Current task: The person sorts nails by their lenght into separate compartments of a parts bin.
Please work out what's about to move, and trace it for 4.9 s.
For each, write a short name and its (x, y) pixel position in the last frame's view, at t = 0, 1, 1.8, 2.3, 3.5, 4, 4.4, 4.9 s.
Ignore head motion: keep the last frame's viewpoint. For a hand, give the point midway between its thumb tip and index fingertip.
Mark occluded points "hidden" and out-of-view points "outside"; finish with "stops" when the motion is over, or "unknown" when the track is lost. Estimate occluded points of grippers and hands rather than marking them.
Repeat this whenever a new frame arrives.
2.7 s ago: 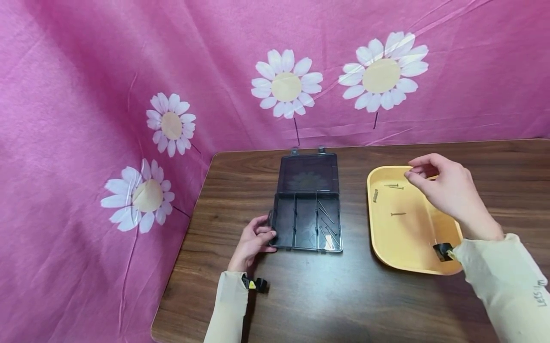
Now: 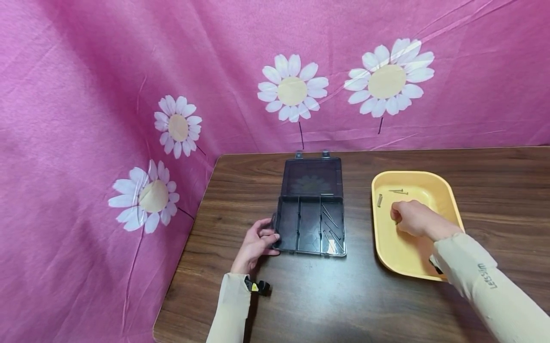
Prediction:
medium silver nail: hidden hidden (402, 211) (402, 202) (381, 191) (360, 190) (338, 192) (323, 197)
right hand: (410, 225) (409, 226) (409, 213) (410, 204) (386, 190) (364, 191) (343, 194) (328, 197)

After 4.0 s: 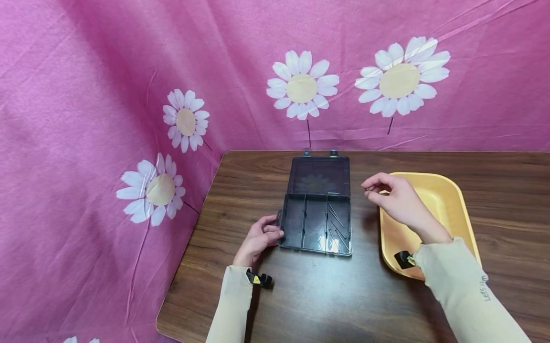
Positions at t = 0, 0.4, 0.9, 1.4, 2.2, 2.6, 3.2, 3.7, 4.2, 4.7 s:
medium silver nail: (369, 191) (346, 192) (330, 197) (322, 201) (319, 203) (319, 211) stops
right hand: (373, 192) (351, 194) (336, 197) (326, 201) (324, 202) (325, 201) (331, 196) (348, 182) (382, 174) (406, 179)

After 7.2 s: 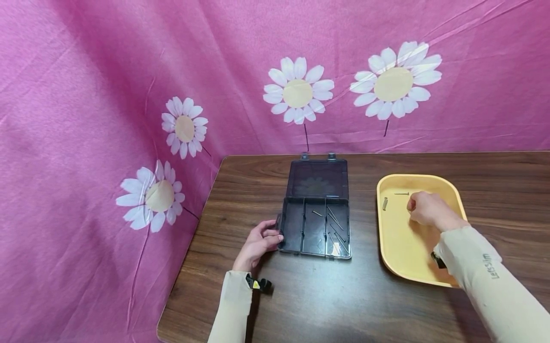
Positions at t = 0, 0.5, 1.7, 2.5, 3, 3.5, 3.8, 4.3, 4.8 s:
medium silver nail: hidden hidden hidden (413, 206) (413, 198) (411, 191) (406, 189) (390, 187) (374, 185)
right hand: (423, 215) (421, 222) (420, 221) (421, 208) (421, 199) (418, 192) (414, 190) (399, 188) (381, 186)

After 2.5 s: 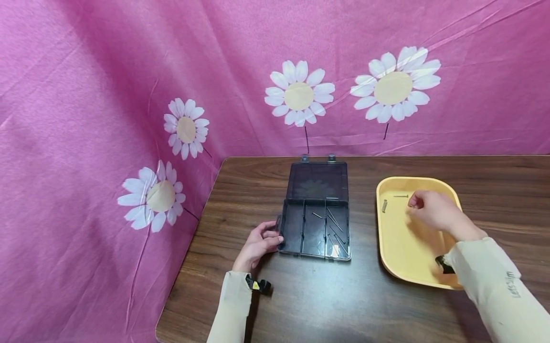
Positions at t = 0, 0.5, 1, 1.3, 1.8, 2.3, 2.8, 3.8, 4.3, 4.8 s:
medium silver nail: (412, 208) (413, 200) (410, 193) (406, 191) (390, 188) (375, 186) (353, 192) (327, 209) (321, 217) (318, 218)
right hand: (420, 210) (420, 202) (417, 194) (414, 192) (398, 190) (381, 187) (358, 193) (331, 209) (327, 217) (324, 220)

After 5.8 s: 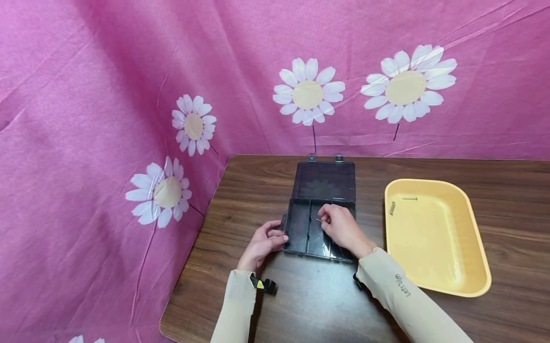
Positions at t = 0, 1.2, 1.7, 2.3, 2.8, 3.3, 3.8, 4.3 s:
right hand: (329, 221) (344, 203) (373, 189) (415, 186) (416, 197) (415, 205) (416, 211) (419, 213)

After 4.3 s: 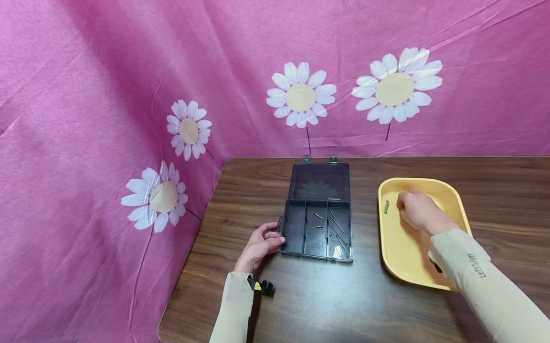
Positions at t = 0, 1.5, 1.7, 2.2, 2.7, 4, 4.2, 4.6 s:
right hand: (411, 210) (415, 221) (416, 222) (417, 221) (420, 217) (412, 207) (409, 205) (403, 201)

